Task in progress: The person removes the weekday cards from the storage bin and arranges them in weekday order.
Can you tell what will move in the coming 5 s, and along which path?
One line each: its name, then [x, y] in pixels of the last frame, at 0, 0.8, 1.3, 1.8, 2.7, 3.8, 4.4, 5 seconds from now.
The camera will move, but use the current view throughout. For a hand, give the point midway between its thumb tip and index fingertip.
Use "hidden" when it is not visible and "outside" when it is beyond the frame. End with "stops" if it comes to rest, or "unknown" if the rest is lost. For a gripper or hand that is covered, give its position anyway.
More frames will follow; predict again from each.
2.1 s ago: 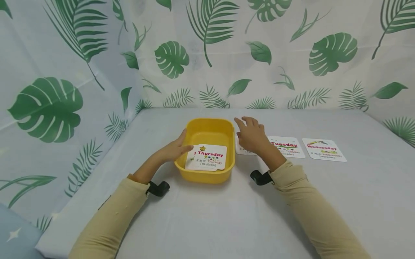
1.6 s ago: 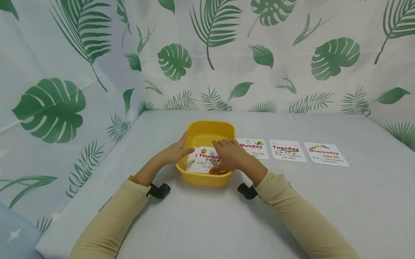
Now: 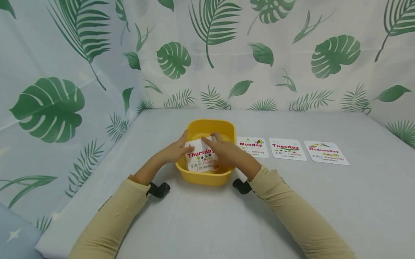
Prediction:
Thursday flashcard: [202, 155] [212, 140] [227, 136] [245, 147] [256, 169] stops
right hand: [213, 152] [229, 135] [245, 133] [262, 146] [271, 168] [272, 174] stops

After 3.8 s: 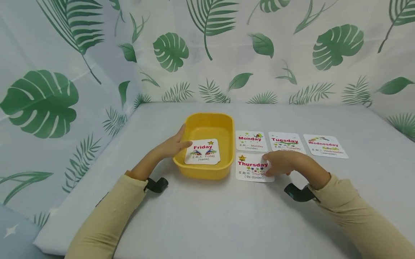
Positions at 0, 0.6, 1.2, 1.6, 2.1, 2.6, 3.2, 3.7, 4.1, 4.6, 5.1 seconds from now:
Friday flashcard: [203, 152] [203, 152] [203, 152] [203, 152] [203, 152] [203, 152] [202, 153] [202, 153] [201, 145] [201, 143] [210, 134]
right hand: [271, 169] [270, 170] [271, 170] [271, 171] [258, 142] [232, 129] [211, 149] [210, 149] [211, 139] [211, 135] [223, 128]

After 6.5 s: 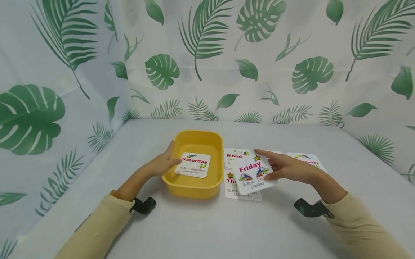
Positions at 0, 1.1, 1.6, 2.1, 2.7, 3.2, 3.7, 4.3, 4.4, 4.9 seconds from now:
Friday flashcard: [253, 173] [286, 181] [287, 185] [287, 187] [287, 189] [287, 189] [288, 189] [285, 187] stops
right hand: [265, 163] [295, 175] [297, 182] [298, 185] [295, 187] [296, 187] [295, 188] [294, 176] [286, 166] [211, 156]

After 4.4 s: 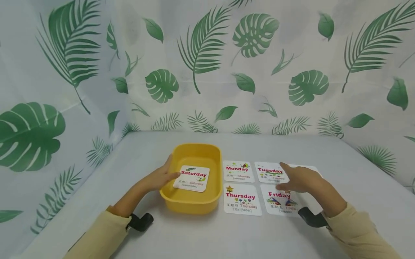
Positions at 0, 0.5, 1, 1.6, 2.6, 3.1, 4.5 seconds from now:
Saturday flashcard: [192, 178] [192, 178] [191, 177] [190, 174] [190, 163] [225, 153] [326, 201]
right hand: [284, 177] [208, 167] [203, 173] [200, 170] [204, 154] [244, 146] [342, 192]

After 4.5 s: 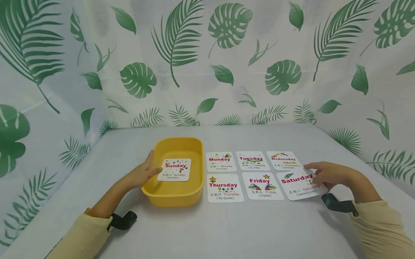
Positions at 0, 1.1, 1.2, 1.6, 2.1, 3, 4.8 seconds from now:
Saturday flashcard: [301, 183] [300, 185] [300, 185] [300, 185] [300, 185] [299, 186] [279, 180]
right hand: [315, 174] [313, 179] [313, 179] [312, 180] [312, 179] [312, 180] [249, 152]

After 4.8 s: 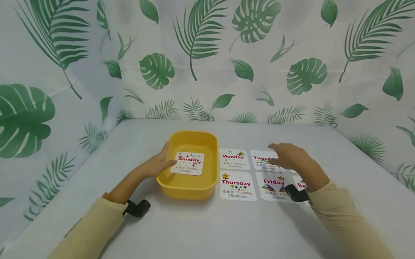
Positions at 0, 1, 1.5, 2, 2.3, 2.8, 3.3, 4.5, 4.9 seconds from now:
right hand: [267, 153] [201, 161] [200, 162] [199, 163] stops

